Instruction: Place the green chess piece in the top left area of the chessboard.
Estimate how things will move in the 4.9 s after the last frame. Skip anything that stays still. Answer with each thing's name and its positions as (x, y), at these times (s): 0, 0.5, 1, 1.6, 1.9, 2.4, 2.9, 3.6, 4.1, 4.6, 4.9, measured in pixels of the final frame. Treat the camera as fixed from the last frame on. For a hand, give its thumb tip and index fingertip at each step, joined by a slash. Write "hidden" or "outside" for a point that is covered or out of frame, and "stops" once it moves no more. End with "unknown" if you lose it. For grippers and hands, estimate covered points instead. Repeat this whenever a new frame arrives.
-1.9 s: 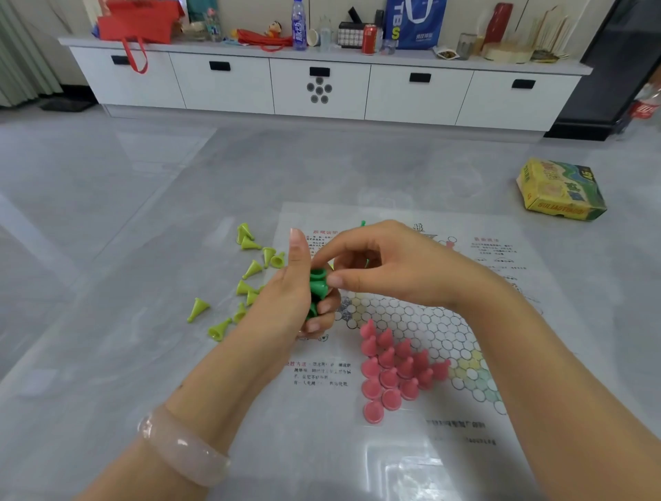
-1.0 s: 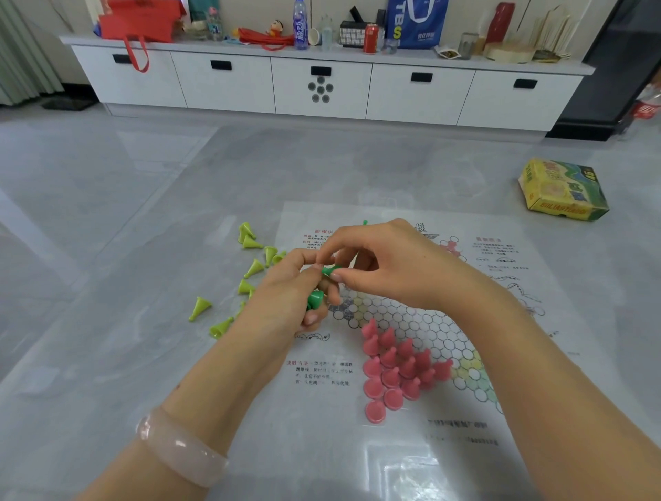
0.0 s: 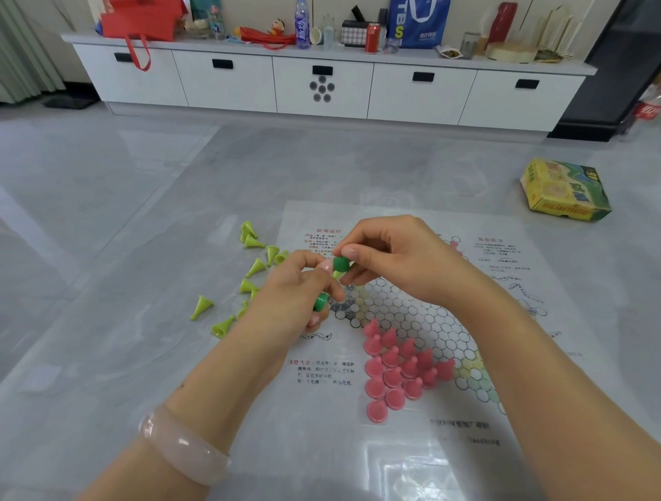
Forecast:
dark green cone piece: (342, 264) (337, 265) (402, 247) (400, 256) (400, 256) (402, 258) (404, 257) hidden hidden hidden hidden
dark green cone piece: (321, 301) (319, 302) (310, 295) (305, 275) (307, 274) (308, 275) (309, 277) (320, 278) (328, 276) (382, 264) (382, 265)
dark green cone piece: hidden hidden hidden hidden hidden hidden hidden (312, 290) (314, 286) (299, 270) (298, 266)
left hand: (328, 262)/(335, 268) (327, 263)/(335, 276) (321, 262)/(321, 287) (305, 288)/(321, 275) (307, 286)/(322, 276) (309, 285)/(323, 277) (314, 283)/(325, 274) (335, 278)/(327, 260) (335, 278)/(331, 263) (316, 251)/(322, 273) (308, 260)/(321, 266)
right hand: (342, 252)/(336, 258) (342, 254)/(330, 253) (397, 220)/(392, 223) (393, 243)/(394, 246) (392, 243)/(392, 245) (394, 247)/(394, 251) (396, 233)/(398, 242) (325, 270)/(317, 269) (334, 262)/(325, 267) (380, 247)/(378, 251) (380, 248)/(378, 250)

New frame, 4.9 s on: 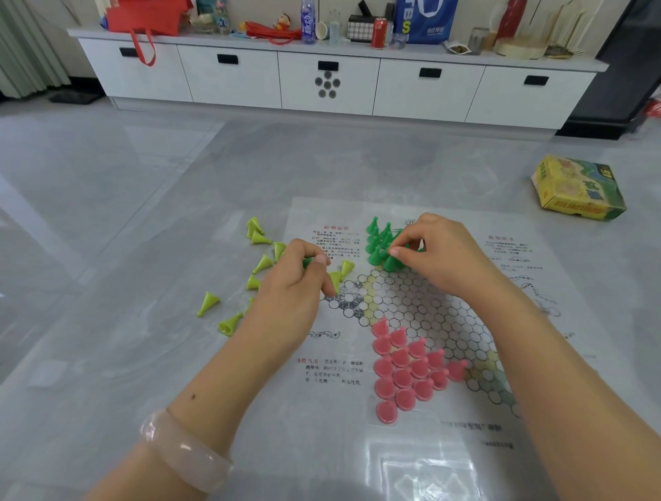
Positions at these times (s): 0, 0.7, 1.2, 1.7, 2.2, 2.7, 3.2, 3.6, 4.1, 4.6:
dark green cone piece: (307, 262) (305, 264) (308, 264) (309, 272) (324, 275) (324, 281) (379, 261) (378, 269) stops
light green cone piece: hidden hidden hidden hidden hidden hidden (299, 282) (303, 258) (295, 254) (295, 254)
left hand: (317, 257)/(330, 263) (320, 246)/(323, 259) (322, 248)/(324, 262) (328, 252)/(316, 276) (317, 252)/(328, 273) (313, 254)/(327, 288) (260, 270)/(265, 273) (261, 267)/(263, 272) (275, 272)/(268, 266) (283, 283)/(271, 264)
right hand: (390, 245)/(387, 247) (389, 246)/(385, 248) (390, 247)/(386, 249) (383, 240)/(378, 241) (324, 264)/(314, 261) (322, 263)/(318, 267) (376, 242)/(377, 247) (373, 252)/(377, 257) stops

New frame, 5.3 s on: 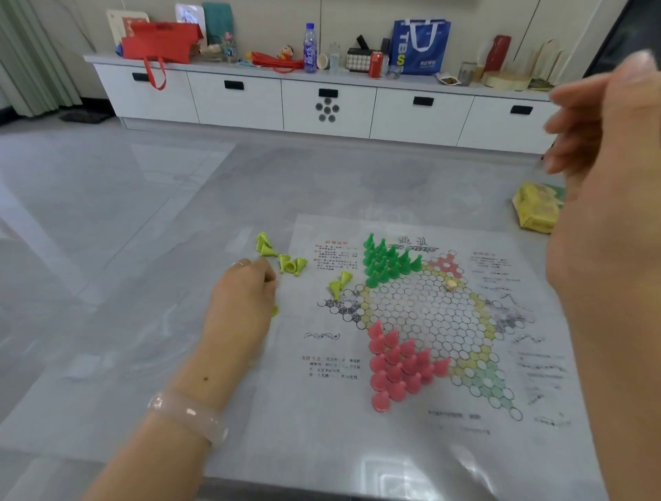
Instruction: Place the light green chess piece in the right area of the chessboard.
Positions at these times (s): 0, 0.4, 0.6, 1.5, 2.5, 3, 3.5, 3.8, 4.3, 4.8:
light green cone piece: hidden (274, 317) (274, 317) hidden (491, 299) (493, 305) (555, 311) stops
light green cone piece: hidden (276, 303) (276, 303) hidden (408, 321) (396, 312) (369, 301) (380, 300) (380, 301) (433, 309)
light green cone piece: hidden (258, 297) (258, 297) hidden (399, 314) (400, 321) (387, 311) (380, 305) (369, 296) (399, 307)
light green cone piece: hidden (228, 283) (208, 304) hidden (399, 335) (391, 323) (361, 313) (376, 312) (370, 312) (386, 316)
left hand: (262, 273)/(266, 275) (225, 269)/(241, 261) (201, 291)/(210, 285) (310, 323)/(324, 316) (410, 301)/(442, 300) (418, 297)/(431, 301) (382, 289)/(394, 284) (411, 297)/(400, 285) (403, 286)/(407, 285) (432, 307)/(442, 301)
right hand: (616, 59)/(546, 89) (381, 273)/(359, 283) (276, 340)/(265, 291) (289, 334)/(281, 327) (453, 303)/(455, 268) (468, 304)/(476, 305) (544, 308)/(540, 303) (536, 313)/(532, 309) (544, 306)/(545, 291) (436, 307)/(414, 295)

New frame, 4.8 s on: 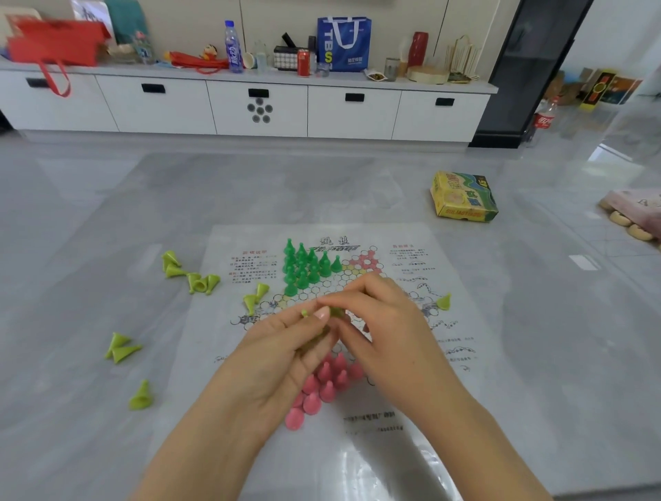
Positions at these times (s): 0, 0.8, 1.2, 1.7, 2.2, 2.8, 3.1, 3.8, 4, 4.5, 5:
light green cone piece: (337, 313) (394, 272) (428, 293) stops
light green cone piece: (307, 315) hidden hidden hidden (312, 317) (326, 312) (361, 290) (435, 287) (447, 297) (435, 313) (434, 309)
light green cone piece: (285, 329) (313, 330) (315, 330) (309, 328) (296, 329) hidden hidden hidden hidden hidden hidden
light green cone piece: (261, 290) (261, 290) (261, 290) (261, 290) (261, 290) (261, 290) (261, 290) (252, 298) (250, 300) (254, 288) (260, 287)
left hand: (330, 313)/(344, 304) (325, 307)/(337, 298) (320, 307)/(338, 300) (314, 308)/(334, 302) (310, 308)/(332, 295) (332, 321)/(328, 280) (303, 312)/(322, 286) (252, 303)/(260, 272) (246, 303)/(247, 293) (257, 279)/(253, 285) (263, 277)/(260, 284)
right hand: (331, 313)/(314, 302) (408, 267)/(403, 265) (437, 284)/(432, 285) (435, 287)/(431, 290) (414, 271)/(406, 258) (325, 313)/(318, 316) (367, 279)/(360, 283) (449, 280)/(441, 281) (456, 286)/(449, 289) (442, 303)/(436, 303) (442, 303)/(438, 300)

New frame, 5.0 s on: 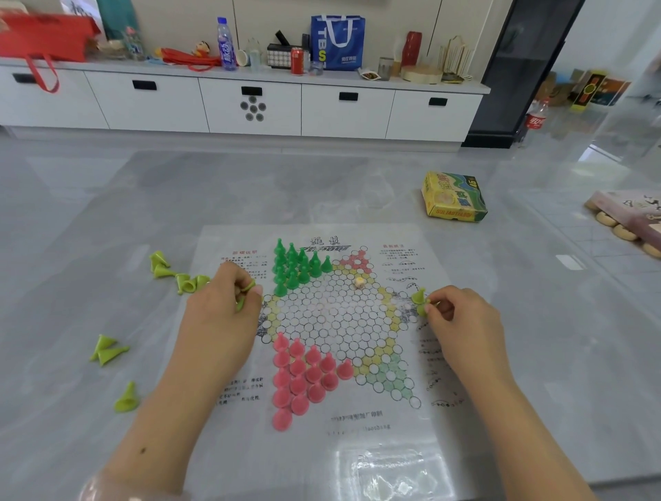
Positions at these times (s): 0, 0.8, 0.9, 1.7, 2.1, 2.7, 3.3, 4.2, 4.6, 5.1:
light green cone piece: hidden (306, 349) (312, 352) hidden hidden hidden hidden hidden hidden (195, 350)
light green cone piece: (248, 288) (325, 308) (334, 307) (392, 272) (416, 274) (403, 291) stops
light green cone piece: (240, 304) hidden hidden hidden hidden hidden hidden hidden (88, 318) hidden
light green cone piece: (104, 343) (104, 343) (104, 343) (104, 343) (104, 343) (104, 343) (100, 329) (118, 329) (86, 292) (181, 322)
light green cone piece: (112, 354) (112, 354) (112, 354) (112, 354) (108, 349) (104, 341) hidden hidden (106, 379) (106, 379)
left hand: (251, 278)/(248, 285) (325, 283)/(334, 333) (328, 285)/(325, 342) (94, 295)/(96, 298) (126, 337)/(102, 347) (126, 328)/(112, 349) (118, 332)/(101, 321) (128, 325)/(117, 324) (127, 290)/(125, 297) (225, 305)/(217, 330)
right hand: (430, 303)/(426, 299) (333, 315)/(321, 300) (330, 315)/(317, 302) (403, 268)/(388, 265) (427, 269)/(420, 268) (412, 284)/(408, 280) (455, 277)/(445, 266) (469, 277)/(452, 272) (369, 271)/(351, 260) (220, 325)/(203, 316)

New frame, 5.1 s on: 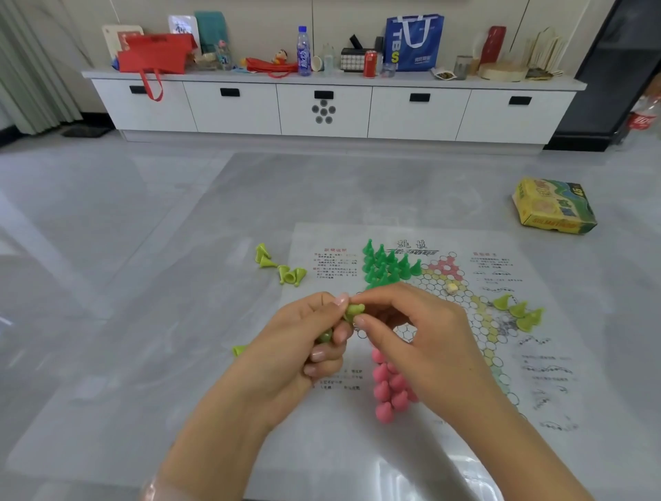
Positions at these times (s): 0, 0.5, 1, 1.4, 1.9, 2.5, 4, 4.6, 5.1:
light green cone piece: (325, 337) hidden hidden hidden hidden hidden (362, 352) hidden hidden
light green cone piece: hidden hidden hidden (325, 296) (346, 292) (348, 291) (517, 330) (515, 328) hidden
light green cone piece: (354, 310) (538, 251) (565, 289) (514, 307) (510, 315) (510, 316) (510, 316) (510, 316) hidden
light green cone piece: (240, 351) (244, 354) hidden hidden hidden hidden hidden (378, 313) (418, 337)
left hand: (351, 298)/(345, 321) (260, 332)/(242, 338) (262, 311)/(252, 324) (321, 291)/(327, 302) (344, 285)/(348, 297) (346, 286)/(351, 298) (362, 339)/(384, 324) (373, 320)/(387, 310) (437, 343)/(424, 306)
right hand: (352, 316)/(342, 306) (532, 253)/(537, 250) (564, 288)/(562, 283) (523, 306)/(514, 301) (518, 308)/(507, 301) (563, 284)/(548, 284) (532, 323)/(519, 322) (523, 322)/(514, 319) (447, 319)/(436, 322)

